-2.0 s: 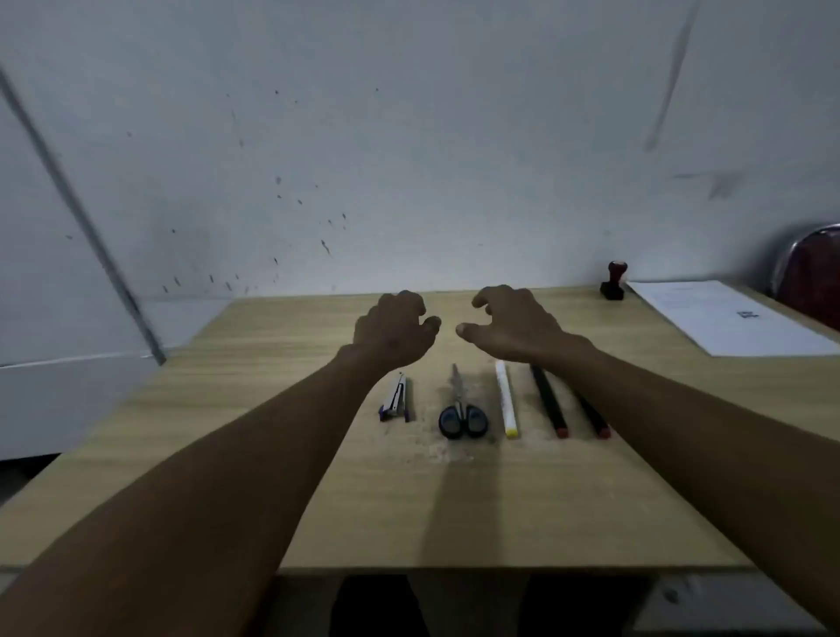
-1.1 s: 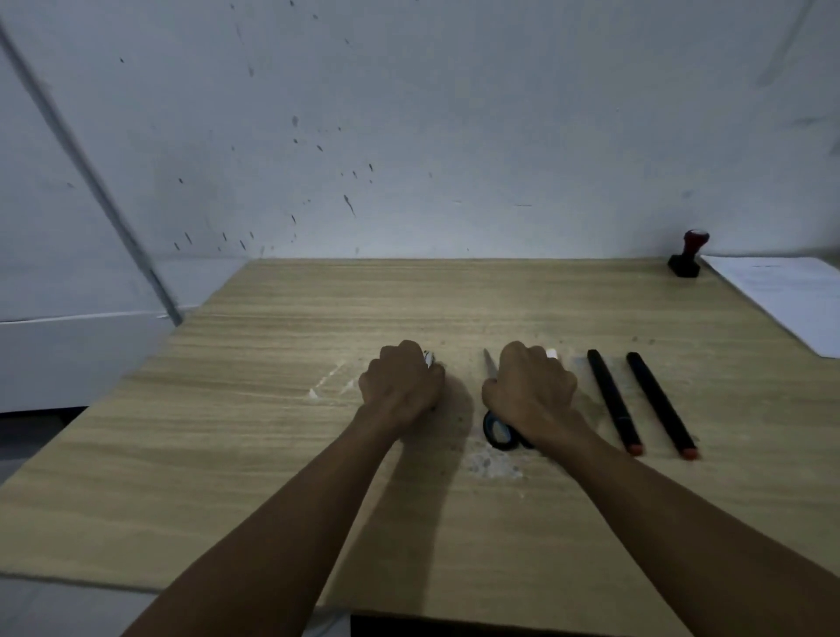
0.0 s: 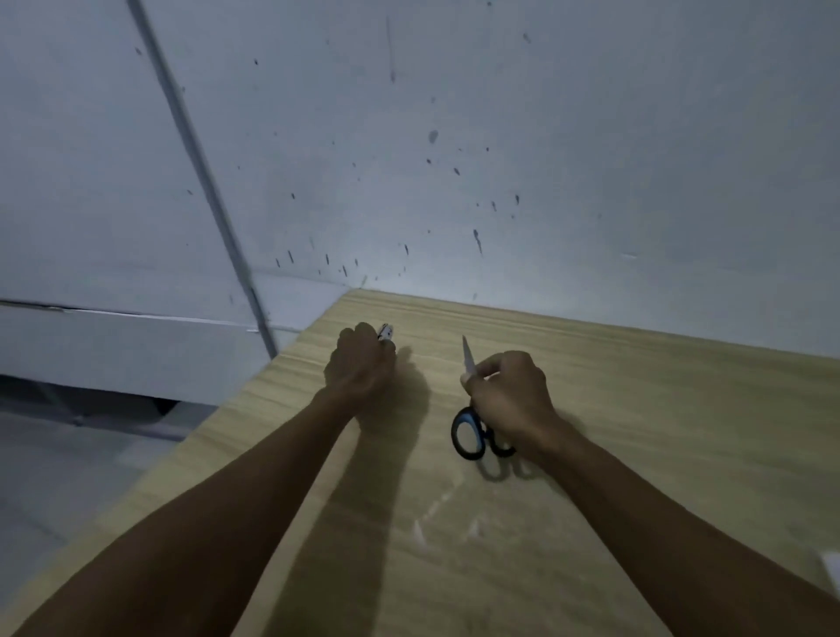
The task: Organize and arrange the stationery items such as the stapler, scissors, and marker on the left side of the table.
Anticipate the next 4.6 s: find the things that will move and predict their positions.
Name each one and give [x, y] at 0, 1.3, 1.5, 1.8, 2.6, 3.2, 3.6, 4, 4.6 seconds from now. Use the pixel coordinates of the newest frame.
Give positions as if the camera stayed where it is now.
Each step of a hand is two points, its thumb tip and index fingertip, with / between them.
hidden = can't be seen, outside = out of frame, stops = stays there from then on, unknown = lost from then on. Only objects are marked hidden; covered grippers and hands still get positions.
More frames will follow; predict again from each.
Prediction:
small metal stapler: [385, 335] [357, 311] stops
scissors with black and blue handles: [478, 412] [451, 320] [404, 298] [403, 310] [386, 335] stops
white marker with yellow end: hidden hidden hidden hidden hidden hidden outside outside [485, 394]
black marker with red end: outside outside outside outside outside outside outside outside [589, 452]
left hand: [385, 332]/[370, 344] [456, 341]/[448, 342] [407, 324]/[396, 314] [398, 323]/[392, 311] [476, 335]/[470, 319] [799, 557]/[760, 556] outside/[810, 586] [784, 552]/[734, 562] [472, 382]/[448, 387]
right hand: [464, 371]/[466, 382] [453, 322]/[457, 333] [463, 342]/[475, 348] [475, 359]/[482, 348] [537, 377]/[541, 363] outside outside outside [565, 441]/[588, 429]

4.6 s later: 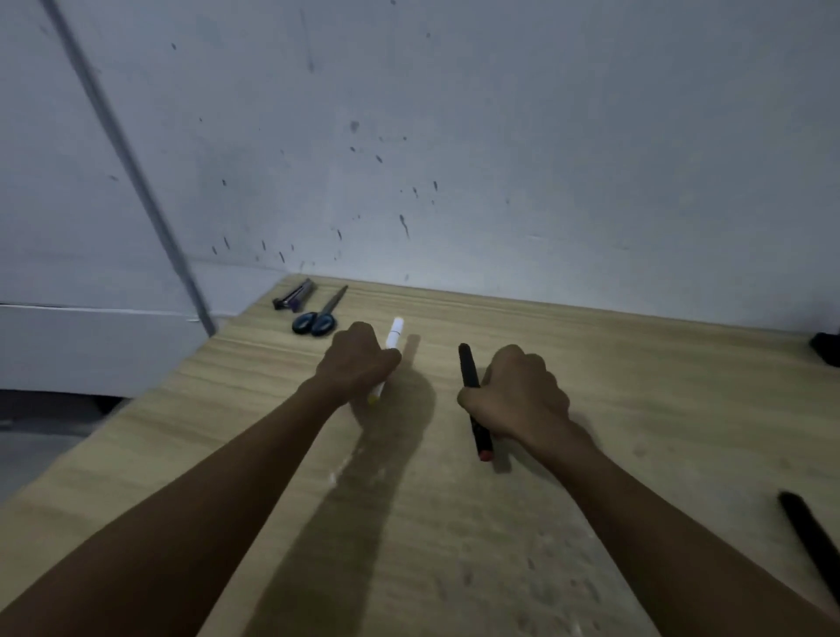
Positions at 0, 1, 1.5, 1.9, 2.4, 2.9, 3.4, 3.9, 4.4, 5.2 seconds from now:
white marker with yellow end: [387, 357] [367, 295] [363, 303] [366, 292] [360, 306] stops
black marker with red end: [475, 402] [384, 313] stops
black marker with red end: [814, 545] [814, 545] [814, 545] [814, 545] [814, 545] [832, 574] [653, 504] [465, 395] [420, 299] [427, 296]
left hand: [393, 354]/[373, 361] [367, 296]/[350, 295] [364, 302]/[351, 300] [370, 287]/[358, 288] [483, 369]/[484, 378] [654, 497]/[653, 506] [646, 480]/[647, 519] [473, 384]/[474, 403] [418, 317]/[409, 310] [431, 315]/[411, 306]
right hand: [467, 399]/[486, 387] [381, 304]/[391, 303] [384, 310]/[389, 303] [391, 317]/[405, 309] [526, 410]/[536, 392] [824, 597]/outside [645, 516]/[668, 532] [517, 466]/[534, 449] [516, 388]/[526, 376] [542, 380]/[550, 371]

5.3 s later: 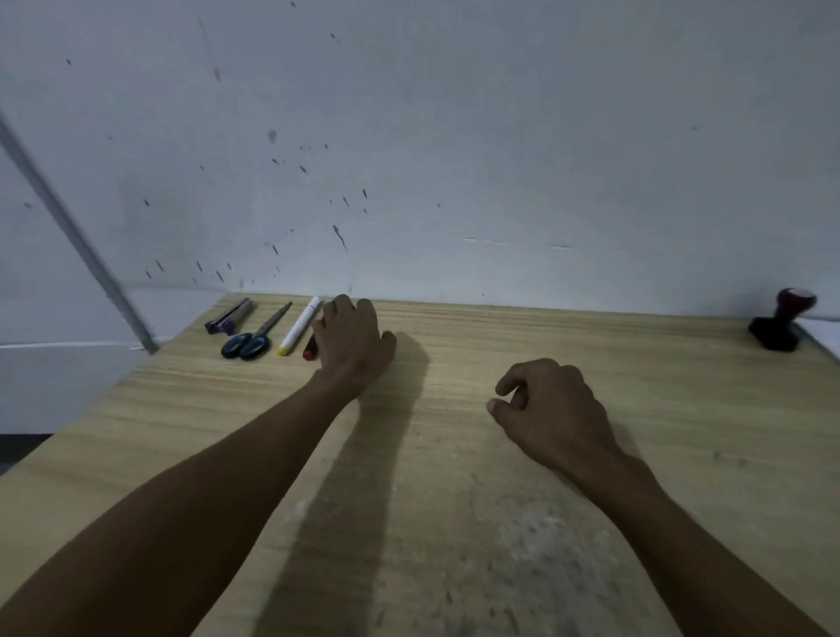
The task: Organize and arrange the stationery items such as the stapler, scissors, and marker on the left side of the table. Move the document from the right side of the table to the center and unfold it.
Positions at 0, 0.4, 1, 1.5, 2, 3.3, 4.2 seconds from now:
black marker with red end: [362, 314] [353, 332] stops
stack of white printed documents: [826, 335] [826, 335] [826, 335] [826, 335] outside outside outside
left hand: [386, 332]/[363, 318] [536, 387]/[524, 362] outside outside outside outside outside
right hand: [486, 396]/[496, 384] [602, 436]/[614, 419] outside outside outside outside outside

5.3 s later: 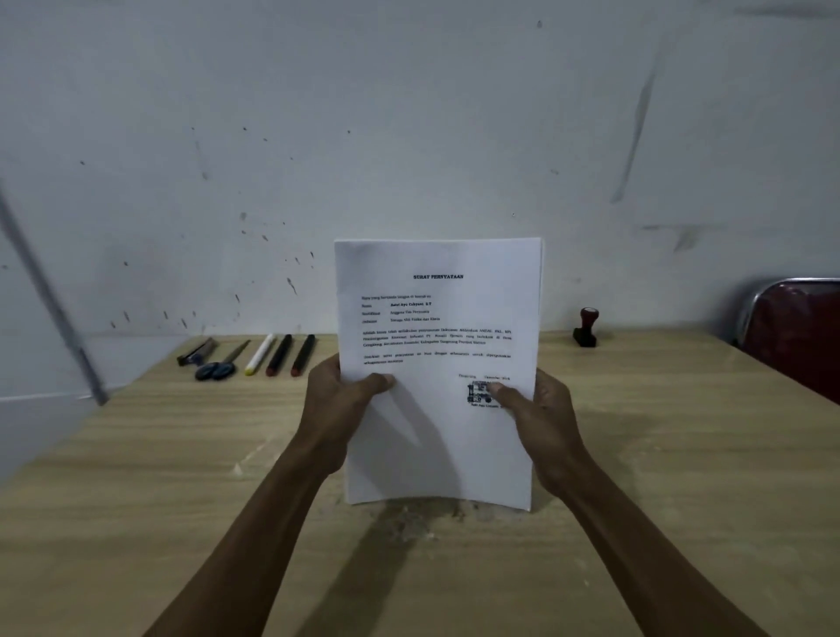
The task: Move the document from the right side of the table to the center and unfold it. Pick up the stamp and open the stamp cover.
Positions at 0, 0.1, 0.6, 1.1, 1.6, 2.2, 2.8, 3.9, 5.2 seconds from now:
stack of white printed documents: [438, 373] [437, 371] [427, 488] [426, 491] [427, 490] [418, 490] stops
rubber stamp with red handle: [587, 328] [587, 328] [587, 328] [587, 328] [587, 328] [587, 328] [587, 328] [593, 334] [553, 444]
black stamp cover: [584, 341] [584, 341] [584, 341] [584, 341] [584, 341] [584, 341] [584, 341] [586, 343] [548, 464]
left hand: [390, 378]/[386, 353] [387, 375]/[381, 347] [375, 467]/[349, 449] [372, 469]/[343, 459] [366, 458]/[341, 453] [420, 423]/[402, 403] [542, 381]/[539, 371] [539, 343]/[540, 340] [407, 417]/[411, 412]
right hand: [492, 385]/[487, 365] [494, 379]/[484, 356] [484, 468]/[476, 462] [483, 475]/[498, 465] [481, 471]/[483, 450] [493, 445]/[511, 409] [570, 385]/[584, 370] [582, 338]/[599, 346] [530, 456]/[561, 460]

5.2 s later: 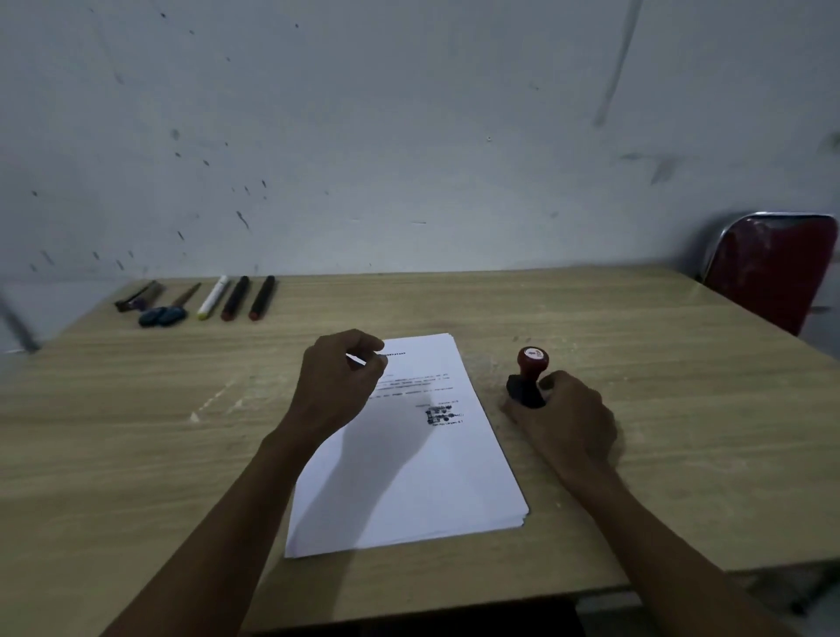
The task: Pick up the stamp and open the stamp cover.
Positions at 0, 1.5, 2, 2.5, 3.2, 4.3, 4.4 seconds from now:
rubber stamp with red handle: [529, 377] [531, 384] [523, 373] [521, 366] [554, 374] [576, 386] [573, 384]
black stamp cover: [524, 397] [525, 407] [507, 387] [499, 379] [485, 386] [520, 394] [520, 393]
left hand: [380, 355]/[384, 350] [437, 392]/[425, 366] [509, 400]/[473, 352] [528, 398]/[521, 378] [518, 411]/[489, 367] [547, 412]/[508, 390] [545, 412]/[504, 375]
right hand: [506, 389]/[537, 392] [526, 383]/[564, 355] [526, 341]/[529, 339] [507, 342]/[518, 350] [547, 343]/[547, 360] [587, 348]/[589, 359] [584, 347]/[587, 358]

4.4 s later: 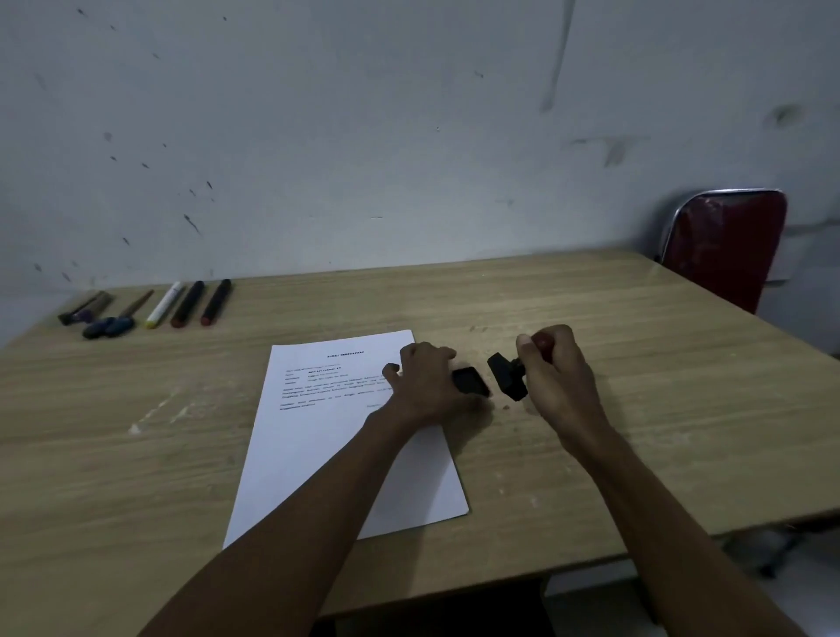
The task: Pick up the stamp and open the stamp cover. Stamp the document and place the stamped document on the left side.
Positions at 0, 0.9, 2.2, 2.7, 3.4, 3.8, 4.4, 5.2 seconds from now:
rubber stamp with red handle: [514, 370] [413, 376] [407, 389] [406, 387] [406, 389] [431, 375] [472, 364] [464, 363]
black stamp cover: [470, 382] hidden hidden hidden hidden hidden [453, 388] [453, 388]
left hand: [492, 400]/[454, 365] [306, 382]/[301, 365] [348, 410]/[348, 400] [351, 409]/[348, 398] [348, 412]/[348, 402] [347, 409]/[347, 401] [321, 376]/[322, 377] [293, 377]/[277, 371]
right hand: [523, 332]/[527, 343] [406, 356]/[415, 342] [397, 384]/[408, 370] [400, 380]/[415, 366] [400, 381]/[416, 368] [421, 356]/[436, 351] [459, 348]/[477, 335] [450, 381]/[481, 381]

